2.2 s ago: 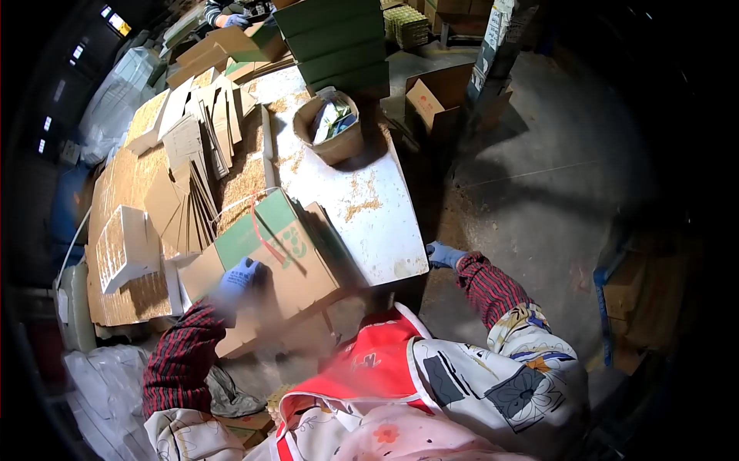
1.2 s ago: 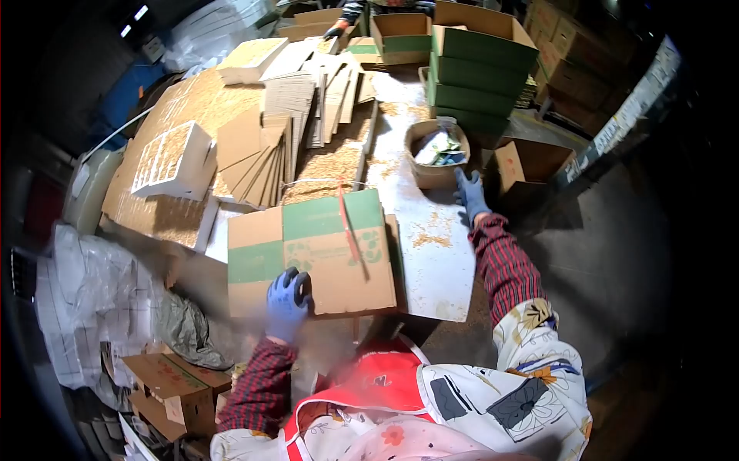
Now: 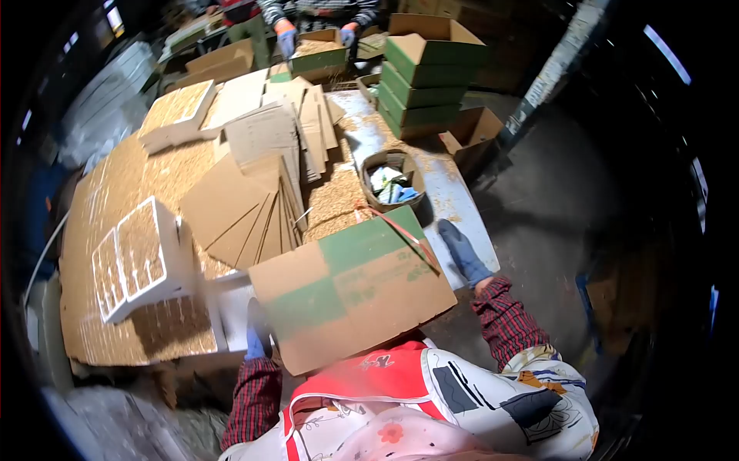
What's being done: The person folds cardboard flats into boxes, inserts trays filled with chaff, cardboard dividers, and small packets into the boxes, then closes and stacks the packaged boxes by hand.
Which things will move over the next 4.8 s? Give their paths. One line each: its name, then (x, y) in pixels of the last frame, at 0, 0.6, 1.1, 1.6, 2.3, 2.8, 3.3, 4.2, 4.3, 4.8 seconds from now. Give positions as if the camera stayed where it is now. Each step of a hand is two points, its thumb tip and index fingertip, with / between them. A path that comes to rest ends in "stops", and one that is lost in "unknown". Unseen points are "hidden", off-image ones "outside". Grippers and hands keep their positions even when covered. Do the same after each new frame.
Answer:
red plastic strap: (402, 233) (445, 255) (443, 247) stops
stack of flattened green-brown boxes: (352, 286) (364, 283) (368, 300) (382, 352) stops
green and brown cardboard box: hidden hidden (352, 284) (393, 279) (355, 303) (327, 291) (317, 308) (265, 279) stops
left hand: (253, 304)/(263, 296) (278, 303)/(262, 294) (285, 302)/(253, 302) (344, 375)/(357, 329) (272, 280)/(260, 243) (372, 277)/(385, 248) (350, 312)/(353, 287) (284, 365)/(293, 337) (272, 324)/(267, 304) (210, 335)/(204, 337)
right hand: (438, 229)/(437, 224) (466, 276)/(468, 284) (433, 263)/(439, 251) (454, 205)/(438, 185) (400, 254)/(406, 198) (428, 322)/(398, 244) (324, 341)/(312, 308) (267, 420)/(247, 393) (273, 423)/(252, 417) (222, 402)/(220, 400)

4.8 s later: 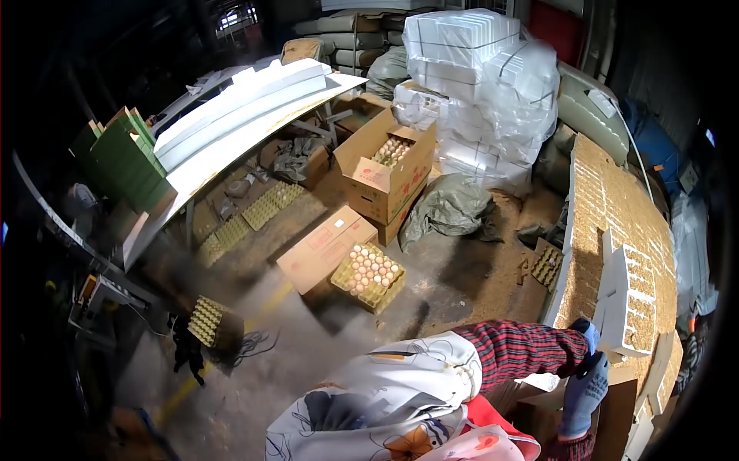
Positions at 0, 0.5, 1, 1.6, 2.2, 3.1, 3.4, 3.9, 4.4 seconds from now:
green and brown cardboard box: (589, 421) (589, 421) (589, 421) (589, 421) (589, 421) outside (514, 457) (530, 458) outside
white foam tray of chaff: (633, 320) (633, 320) (633, 320) (633, 320) (633, 320) (633, 320) (632, 327) (626, 362) (574, 441)
left hand: (584, 356)/(583, 346) (582, 350)/(577, 344) (569, 351)/(567, 339) (567, 354)/(565, 343) (561, 415)/(591, 408) (580, 392)/(570, 397) (629, 324)/(615, 342) (635, 334)/(623, 355) (618, 398)/(609, 403)
right hand: (589, 361)/(591, 362) (583, 366)/(581, 371) (589, 353)/(601, 351) (580, 354)/(587, 339) (607, 419)/(611, 408) outside outside outside outside

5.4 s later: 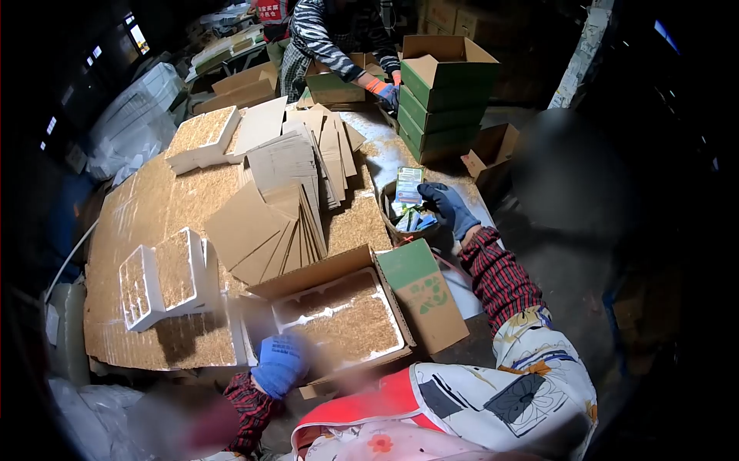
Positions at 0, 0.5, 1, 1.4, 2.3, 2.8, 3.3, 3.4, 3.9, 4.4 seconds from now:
small printed packet: (409, 186) (385, 214) (398, 264) (363, 288) (290, 265) (383, 271) (379, 287) (378, 290) hidden hidden
cardboard divider sheet: (244, 224) (241, 223) (252, 229) (219, 225) (284, 316) (219, 298) (228, 307) (229, 308) (333, 329) (338, 336)
left hand: (306, 350)/(299, 343) (259, 253)/(232, 222) (245, 224)/(229, 188) (193, 238)/(194, 219) (247, 338)/(254, 314) (202, 343)/(194, 319) (214, 356)/(210, 337) (217, 356)/(210, 336) (357, 360)/(371, 338) (255, 345)/(254, 322)
right hand: (423, 187)/(418, 188) (409, 256)/(399, 228) (415, 270)/(411, 244) (382, 280)/(338, 243) (315, 264)/(314, 240) (402, 284)/(399, 235) (400, 298)/(392, 253) (398, 301)/(387, 258) (403, 290)/(392, 271) (399, 275)/(386, 283)

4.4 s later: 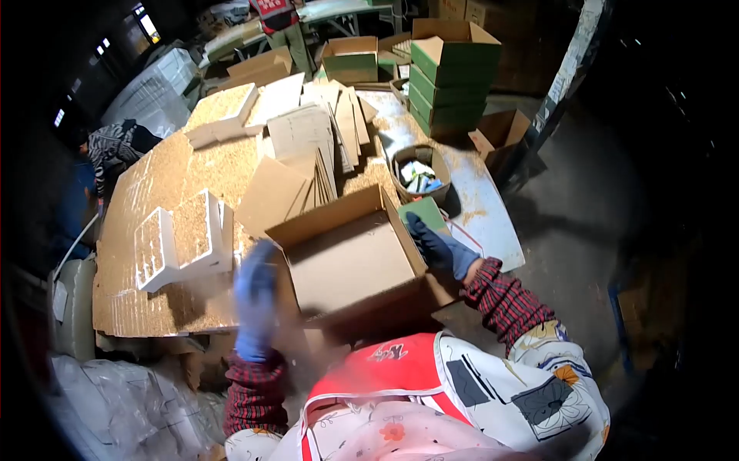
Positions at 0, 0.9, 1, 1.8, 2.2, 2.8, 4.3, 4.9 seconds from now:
green and brown cardboard box: (350, 263) (513, 194) (496, 188) (478, 171) stops
green and brown cardboard box: hidden (378, 269) (376, 271) (378, 270) (351, 264) (359, 248) (414, 238) (413, 243)
white foam tray of chaff: (154, 249) (154, 249) (154, 249) (154, 249) (154, 249) (154, 249) (282, 282) (336, 267)
left hand: (269, 273)/(271, 252) (335, 289)/(297, 270) (327, 292)/(285, 284) (333, 328)/(337, 275) (284, 252)/(282, 220) (308, 298)/(322, 262) (210, 315)/(228, 305) (284, 291)/(284, 278)
right hand: (408, 223)/(396, 234) (524, 211)/(519, 217) (508, 209)/(505, 218) (407, 168)/(415, 141) (390, 265)/(384, 231) (431, 220)/(418, 213) (391, 225)/(387, 210) (385, 225)/(379, 206)

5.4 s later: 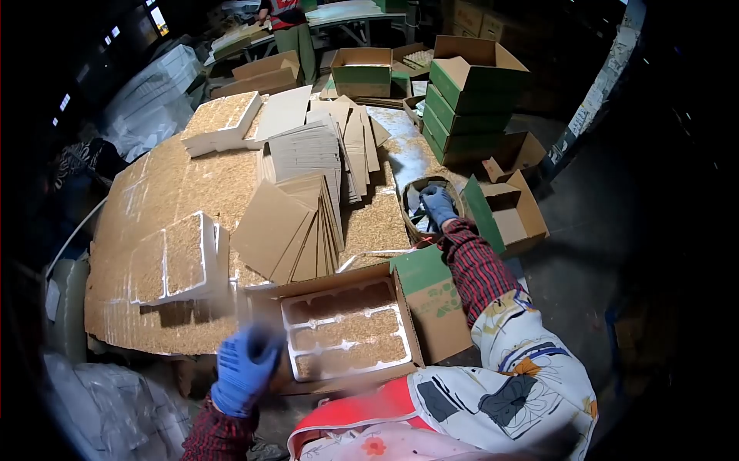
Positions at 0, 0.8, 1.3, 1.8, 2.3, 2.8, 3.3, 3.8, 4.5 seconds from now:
green and brown cardboard box: (506, 216) (506, 216) (506, 216) (506, 216) (506, 216) (502, 213) (505, 226) (491, 247) (504, 256)
green and brown cardboard box: (350, 326) (350, 326) (350, 326) (356, 320) (469, 280) (587, 295) (570, 242) (512, 204) (524, 213)
small printed packet: (418, 202) (321, 337) hidden hidden hidden hidden hidden hidden hidden
cardboard divider sheet: (268, 227) (267, 219) (323, 347) (345, 330) (439, 310) (520, 283) (574, 259) (520, 213) (524, 212)
left hand: (278, 334)/(268, 324) (265, 248)/(257, 225) (322, 383)/(342, 372) (279, 326)/(277, 308) (410, 275)/(411, 252) (499, 238)/(494, 238) (479, 179)/(476, 197) (457, 194)/(454, 194) (478, 211)/(482, 196)
right hand: (418, 195)/(420, 193) (412, 329)/(429, 291) (365, 365)/(360, 344) (389, 314)/(401, 293) (509, 293)/(500, 283) (576, 295)/(575, 290) (583, 273)/(580, 265) (528, 228)/(533, 227) (528, 240)/(534, 237)

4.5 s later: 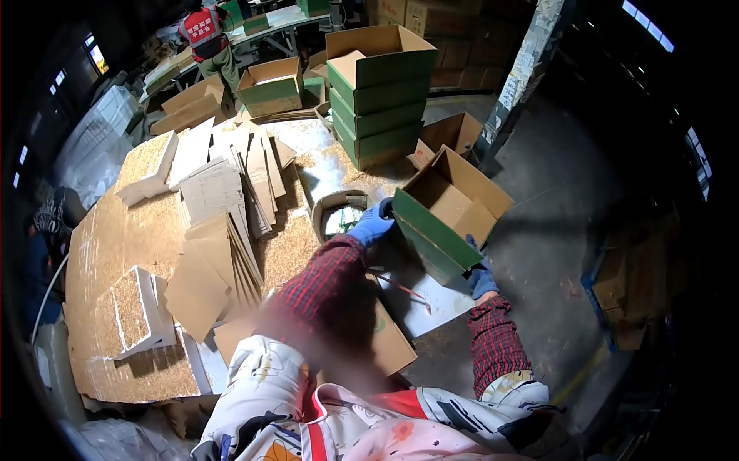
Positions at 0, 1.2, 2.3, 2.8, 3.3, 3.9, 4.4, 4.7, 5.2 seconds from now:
green and brown cardboard box: (436, 260) (404, 253) stops
green and brown cardboard box: (450, 210) (428, 191) stops
green and brown cardboard box: hidden (288, 351) (229, 375) (247, 372) (270, 368) (269, 366) (267, 370) (266, 365) (315, 349)
white foam tray of chaff: (139, 308) (139, 308) (139, 308) (139, 308) (139, 308) (135, 303) (130, 303) (159, 318) (218, 368)
left hand: (394, 219)/(398, 200) (276, 430)/(261, 397) (258, 391)/(255, 364) (220, 418)/(221, 390) (207, 347)/(219, 347) (128, 331)/(149, 322) (125, 326)/(140, 320) (133, 370)/(139, 348) (151, 384)/(169, 381)
right hand: (463, 238)/(472, 231) (386, 308)/(377, 286) (327, 406)/(299, 355) (300, 361)/(320, 316) (271, 332)/(277, 307) (273, 322)/(287, 297) (267, 322)/(285, 303) (270, 309)/(286, 294) (275, 310)/(283, 295)

